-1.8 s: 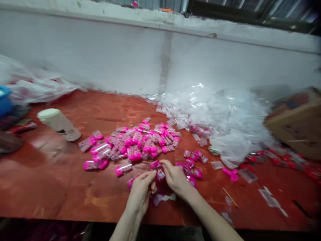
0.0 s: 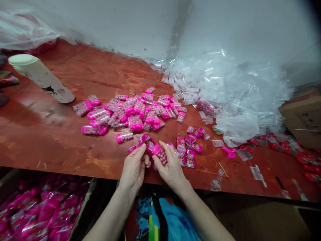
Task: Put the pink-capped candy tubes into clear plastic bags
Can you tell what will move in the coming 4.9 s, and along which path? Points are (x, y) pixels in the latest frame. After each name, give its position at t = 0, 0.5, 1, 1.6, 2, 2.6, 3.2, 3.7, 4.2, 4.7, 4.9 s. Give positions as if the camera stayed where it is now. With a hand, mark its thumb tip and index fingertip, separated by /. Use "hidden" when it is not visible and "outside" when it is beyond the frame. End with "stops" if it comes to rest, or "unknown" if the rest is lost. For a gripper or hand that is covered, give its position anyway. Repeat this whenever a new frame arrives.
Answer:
pink printed plastic sleeve: (146, 142) (151, 145) (154, 148) (153, 150) (152, 149) (152, 150) (153, 149) (182, 145) (184, 139) stops
pink-capped candy tube: (160, 154) (164, 150) (165, 149) (165, 150) (167, 157) (161, 159) (160, 157) (183, 147) (184, 140) stops
pink printed plastic sleeve: (155, 160) (155, 160) (155, 160) (155, 160) (155, 160) (155, 160) (155, 160) (155, 160) (156, 157) (160, 151) (162, 140)
left hand: (148, 145)/(147, 154) (150, 147)/(150, 156) (155, 151)/(154, 162) (156, 151)/(156, 161) (154, 147)/(153, 157) (163, 154)/(161, 172) (161, 152)/(162, 164) (151, 150)/(153, 151) (156, 160)/(155, 172) (165, 152)/(162, 161) (167, 140)/(166, 145)
right hand: (155, 156)/(159, 141) (160, 153)/(159, 142) (163, 152)/(159, 145) (163, 155)/(159, 148) (167, 160)/(164, 153) (164, 158)/(162, 152) (165, 159)/(165, 150) (182, 155)/(186, 143) (161, 163)/(158, 160) (165, 152)/(163, 151) (167, 140)/(164, 141)

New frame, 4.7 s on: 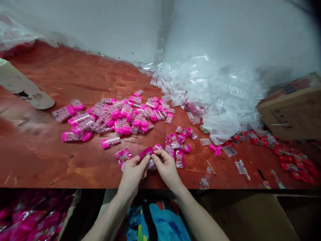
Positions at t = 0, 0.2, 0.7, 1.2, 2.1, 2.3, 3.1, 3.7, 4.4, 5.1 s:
pink printed plastic sleeve: (147, 155) (149, 143) (154, 133) (144, 129) (142, 144) (146, 145) (142, 155) (142, 159) (151, 157) (183, 132)
pink-capped candy tube: (170, 118) (170, 118) (170, 118) (171, 115) (157, 154) (158, 156) (153, 166) (149, 167) (152, 158) (184, 132)
left hand: (152, 155)/(150, 165) (154, 142)/(153, 148) (154, 129)/(152, 136) (146, 128)/(141, 134) (151, 146)/(150, 159) (153, 151)/(153, 164) (151, 163)/(151, 175) (151, 168)/(154, 182) (151, 165)/(148, 154) (126, 166)/(121, 156)
right hand: (152, 155)/(150, 155) (155, 143)/(152, 144) (157, 126)/(155, 132) (169, 118)/(170, 110) (156, 159)/(157, 146) (159, 161)/(158, 147) unknown

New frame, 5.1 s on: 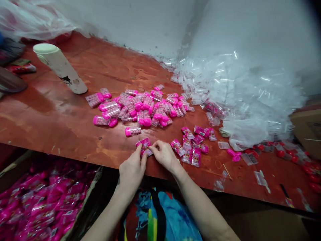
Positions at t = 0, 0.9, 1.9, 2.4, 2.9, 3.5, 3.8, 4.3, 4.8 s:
pink printed plastic sleeve: (145, 147) (162, 145) (151, 134) (156, 134) (163, 143) (168, 146) (168, 149) (170, 150) (171, 147)
pink-capped candy tube: hidden hidden (172, 110) (174, 137) (178, 158) (175, 159) (181, 158) (178, 162) (180, 160)
left hand: (146, 154)/(142, 144) (165, 147)/(160, 155) (149, 133)/(146, 143) (154, 134)/(151, 138) (160, 144)/(157, 146) (166, 148)/(164, 155) (167, 150)/(163, 157) (167, 151)/(167, 158) (168, 149)/(167, 157)
right hand: (150, 146)/(152, 151) (165, 149)/(164, 149) (172, 114)/(172, 107) (181, 137)/(177, 131) (178, 156)/(176, 142) (175, 156)/(175, 147) (179, 155)/(181, 147) (174, 164)/(175, 151) (180, 158)/(180, 148)

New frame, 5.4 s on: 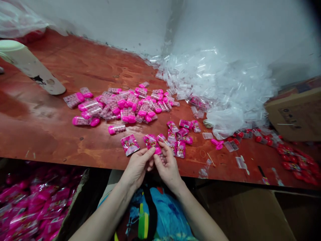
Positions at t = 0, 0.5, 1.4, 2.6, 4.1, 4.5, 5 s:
pink-capped candy tube: (160, 155) (156, 154) (153, 150) hidden hidden hidden hidden
pink printed plastic sleeve: (130, 145) (130, 145) (130, 145) (136, 139) (118, 125) (129, 131) (135, 134)
pink-capped candy tube: hidden hidden hidden hidden (140, 112) (145, 136) (146, 146)
left hand: (156, 148)/(154, 156) (154, 146)/(155, 155) (155, 150)/(156, 158) (136, 144)/(135, 144) (119, 128)/(116, 132) (130, 134)/(127, 137) (141, 139)/(144, 146)
right hand: (156, 155)/(158, 143) (160, 155)/(157, 143) (155, 155)/(155, 144) (142, 141)/(143, 145) (140, 117)/(136, 115) (146, 134)/(144, 129) (145, 146)/(145, 135)

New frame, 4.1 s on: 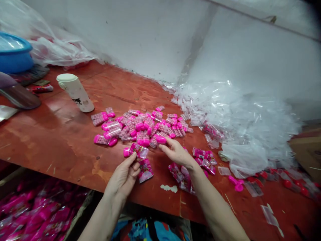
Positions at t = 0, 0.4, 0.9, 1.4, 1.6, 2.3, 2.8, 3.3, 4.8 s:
pink printed plastic sleeve: (139, 151) (149, 159) (156, 165) (161, 170) (162, 175) hidden hidden hidden hidden
pink-capped candy tube: (160, 139) (164, 167) (164, 178) (166, 181) (164, 178) hidden hidden hidden hidden
pink printed plastic sleeve: (145, 171) (145, 171) (145, 171) (145, 171) (145, 171) (145, 171) (144, 168) (145, 169) (153, 167)
pink-capped candy tube: hidden hidden hidden hidden hidden hidden (159, 147) (158, 145) (168, 168)
left hand: (138, 154)/(136, 157) (148, 161)/(146, 165) (161, 171)/(162, 179) (167, 176)/(166, 187) (171, 182)/(166, 194) (147, 176)/(150, 166) (142, 174)/(146, 169) (145, 164)/(141, 165) (155, 166)/(152, 176)
right hand: (160, 145)/(155, 142) (166, 166)/(162, 157) (163, 180)/(163, 165) (170, 180)/(167, 167) (170, 179)/(165, 167) (163, 149)/(158, 140) (156, 156)/(157, 155) (156, 150)/(160, 143) (166, 167)/(166, 163)

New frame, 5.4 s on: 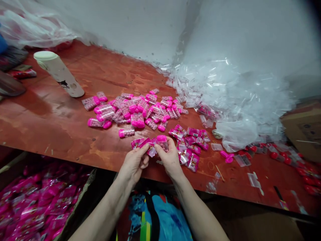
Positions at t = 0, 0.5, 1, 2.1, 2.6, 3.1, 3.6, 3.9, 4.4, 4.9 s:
pink-capped candy tube: (162, 143) (159, 153) (155, 160) (155, 158) (157, 156) (156, 156) (155, 155) (156, 155) (155, 156) (155, 159)
left hand: (151, 144)/(149, 152) (147, 142)/(145, 149) (150, 145)/(149, 160) (152, 152)/(155, 164) (154, 152)/(155, 163) (153, 150)/(156, 160) (154, 152)/(154, 162) (155, 151)/(152, 161) (155, 152)/(154, 161) (154, 153)/(156, 160)
right hand: (155, 144)/(159, 139) (160, 152)/(159, 151) (154, 156)/(154, 150) (157, 158)/(155, 147) (157, 160)/(157, 146) (153, 166)/(156, 148) (154, 163)/(157, 146) (154, 163)/(156, 147) (155, 162)/(156, 147) (152, 166)/(155, 146)

